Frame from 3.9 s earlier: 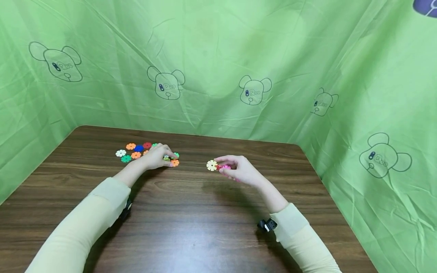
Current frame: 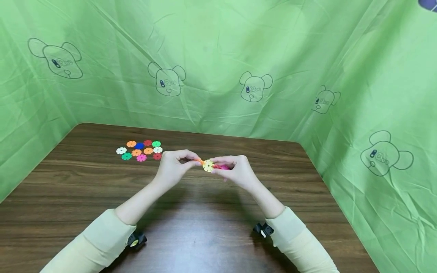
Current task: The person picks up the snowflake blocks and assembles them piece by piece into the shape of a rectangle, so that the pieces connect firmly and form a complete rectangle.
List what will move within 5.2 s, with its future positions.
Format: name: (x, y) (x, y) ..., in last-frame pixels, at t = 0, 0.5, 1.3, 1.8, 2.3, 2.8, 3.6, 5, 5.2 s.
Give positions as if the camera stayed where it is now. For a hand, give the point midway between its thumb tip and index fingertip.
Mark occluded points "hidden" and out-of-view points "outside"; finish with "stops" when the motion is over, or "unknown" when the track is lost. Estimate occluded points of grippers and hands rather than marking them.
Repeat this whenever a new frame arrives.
multicolored snowflake block chain: (223, 168) (222, 169) (219, 180) (224, 180) (226, 180) stops
orange snowflake block: (201, 162) (201, 162) (201, 160) (204, 161) (208, 160) stops
yellow snowflake block: (164, 160) (164, 160) (164, 160) (164, 160) (165, 161) (166, 162) (164, 164) (188, 152) (194, 152)
left hand: (198, 162) (200, 162) (198, 159) (174, 153) (163, 160) (163, 163) (164, 165) (188, 149) (193, 149)

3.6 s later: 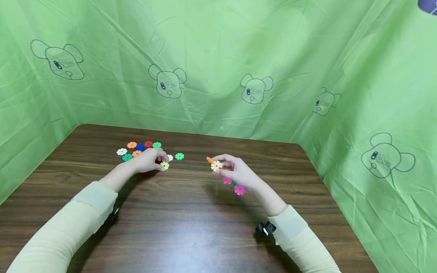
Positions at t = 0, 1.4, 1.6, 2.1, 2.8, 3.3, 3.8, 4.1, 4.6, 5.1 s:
multicolored snowflake block chain: (227, 180) (230, 180) (228, 180) (226, 179) (226, 180) (225, 180) (224, 183) (221, 184) (218, 184) (216, 180)
orange snowflake block: (210, 160) (212, 163) (211, 163) (209, 163) (209, 164) (209, 165) (207, 169) (206, 166) (215, 161) (216, 159)
yellow snowflake block: (165, 165) (189, 154) (195, 154) (201, 158) (202, 160) (202, 161) (201, 164) (202, 160) (214, 153) (216, 151)
left hand: (164, 167) (189, 151) (194, 151) (199, 155) (202, 157) (202, 157) (201, 160) (197, 153) (169, 150) (158, 159)
right hand: (213, 167) (213, 166) (212, 165) (210, 166) (208, 167) (208, 167) (206, 170) (207, 166) (217, 158) (216, 156)

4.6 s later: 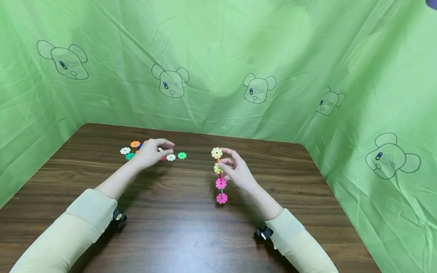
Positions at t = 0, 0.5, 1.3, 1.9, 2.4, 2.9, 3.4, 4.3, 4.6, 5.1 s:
yellow snowflake block: (216, 152) (218, 150) (220, 150) (219, 150) (222, 152) (216, 162) (216, 162) (219, 157) (222, 151) (219, 153)
red snowflake block: (163, 159) (163, 159) (161, 158) (161, 159) (162, 161) (162, 160) (165, 153) (171, 154) (178, 151) (194, 152)
left hand: (172, 149) (161, 158) (159, 160) (161, 161) (160, 162) (161, 163) (166, 156) (172, 152) (177, 149) (192, 149)

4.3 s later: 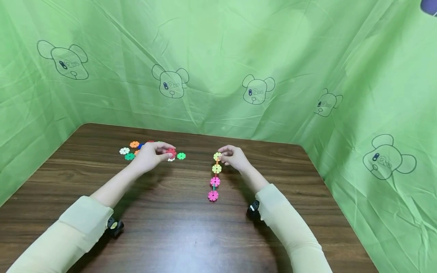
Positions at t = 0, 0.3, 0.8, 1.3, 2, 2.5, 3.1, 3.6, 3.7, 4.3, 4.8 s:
multicolored snowflake block chain: (215, 182) (217, 179) (214, 180) (213, 179) (209, 176) (209, 173) (207, 175) (211, 181) (213, 182) (213, 191) (216, 194)
red snowflake block: (171, 153) (177, 150) (194, 152) (201, 153) (206, 154) (206, 156) (206, 158) (208, 157) (209, 154) (207, 159) (210, 161)
left hand: (172, 153) (177, 149) (192, 149) (200, 150) (203, 150) (205, 152) (205, 152) (206, 153) (207, 153) (205, 160) (204, 162)

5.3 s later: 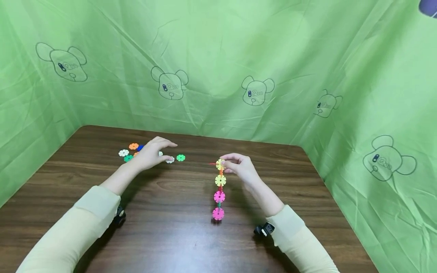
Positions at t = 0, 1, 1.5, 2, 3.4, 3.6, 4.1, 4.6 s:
multicolored snowflake block chain: (219, 196) (212, 191) (210, 193) (218, 193) (219, 192) (219, 192) (217, 193) (215, 194)
white snowflake block: (170, 161) (170, 161) (169, 161) (177, 158) (201, 162) (202, 163) stops
left hand: (173, 153) (166, 162) (165, 161) (175, 156) (197, 161) (198, 161) (201, 162) (202, 161)
right hand: (220, 161) (214, 159) (216, 161) (216, 160) (216, 165) (216, 165) (215, 165) (212, 164)

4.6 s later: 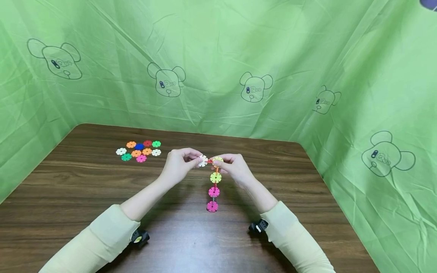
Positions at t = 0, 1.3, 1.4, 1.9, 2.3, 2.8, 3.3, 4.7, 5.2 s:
green snowflake block: (179, 156) (179, 156) (179, 156) (179, 156) (179, 156) (179, 161) (181, 163) (193, 158) (197, 157)
left hand: (201, 159) (182, 147) (181, 148) (179, 151) (176, 155) (176, 158) (179, 164) (192, 156) (195, 154)

